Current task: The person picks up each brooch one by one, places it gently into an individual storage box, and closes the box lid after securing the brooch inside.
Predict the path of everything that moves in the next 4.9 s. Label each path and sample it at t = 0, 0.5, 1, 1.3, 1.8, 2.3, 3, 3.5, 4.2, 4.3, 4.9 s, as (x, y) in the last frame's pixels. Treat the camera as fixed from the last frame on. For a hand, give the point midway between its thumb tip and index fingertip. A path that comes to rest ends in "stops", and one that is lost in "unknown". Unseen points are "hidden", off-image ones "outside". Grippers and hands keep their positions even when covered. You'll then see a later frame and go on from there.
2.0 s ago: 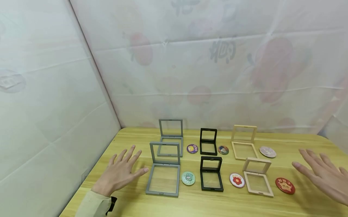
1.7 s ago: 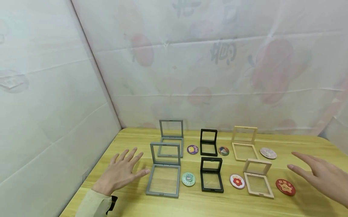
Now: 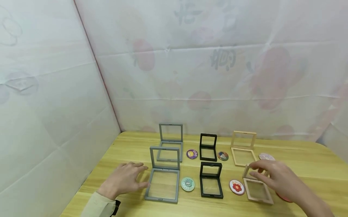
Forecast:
left hand: (150, 180) (151, 182) (152, 186) (154, 186) (154, 189) (152, 190) stops
right hand: (255, 174) (236, 173) (217, 181) (208, 183) (195, 188) (190, 189) (188, 189) (186, 188) (188, 191) stops

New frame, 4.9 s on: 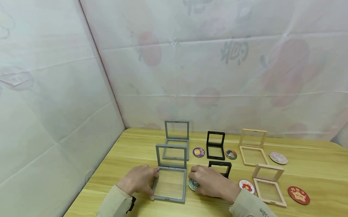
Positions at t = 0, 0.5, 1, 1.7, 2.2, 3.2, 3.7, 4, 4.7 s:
mint green round brooch: (195, 184) (192, 181) (190, 182) (184, 182) (180, 182) (175, 182) stops
right hand: (195, 190) (192, 188) (190, 187) (184, 189) (180, 189) (175, 188) stops

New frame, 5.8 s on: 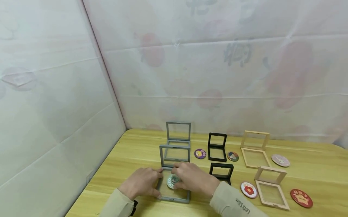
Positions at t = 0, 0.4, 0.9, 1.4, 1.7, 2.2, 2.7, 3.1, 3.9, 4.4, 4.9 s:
left hand: (163, 191) (162, 181) (161, 174) (159, 164) (159, 160) (160, 156) (161, 154) (162, 153) (163, 153) (164, 154) (167, 162)
right hand: (175, 184) (180, 178) (184, 175) (187, 171) (192, 167) (195, 163) (193, 158) (192, 157) (189, 157) (190, 160) (187, 168)

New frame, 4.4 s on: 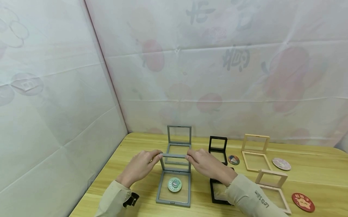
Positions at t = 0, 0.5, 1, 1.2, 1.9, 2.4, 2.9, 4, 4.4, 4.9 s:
left hand: (165, 157) (168, 164) (167, 173) (166, 176) (166, 180) (165, 182) (166, 183) (166, 183) (165, 185) (165, 187)
right hand: (190, 163) (188, 171) (187, 180) (188, 182) (188, 186) (189, 189) (190, 193) (188, 189) stops

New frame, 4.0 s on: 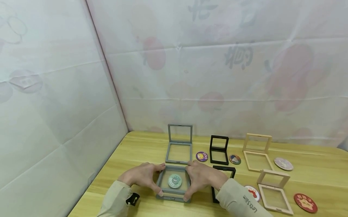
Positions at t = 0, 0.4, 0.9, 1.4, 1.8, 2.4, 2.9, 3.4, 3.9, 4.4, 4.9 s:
left hand: (166, 183) (165, 184) (165, 187) (165, 188) (165, 188) (165, 189) (165, 188) (166, 190) (168, 192) (168, 192) (172, 183)

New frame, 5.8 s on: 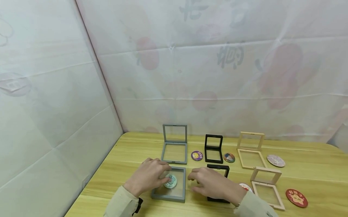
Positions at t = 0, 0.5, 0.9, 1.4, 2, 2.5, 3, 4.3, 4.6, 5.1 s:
left hand: (173, 178) (173, 178) (175, 178) (176, 179) (181, 179) (188, 182) (195, 185) (208, 199) (209, 201) (210, 203)
right hand: (192, 188) (199, 190) (205, 191) (213, 189) (229, 188) (237, 186) (242, 186) (246, 192) (246, 193) (247, 196)

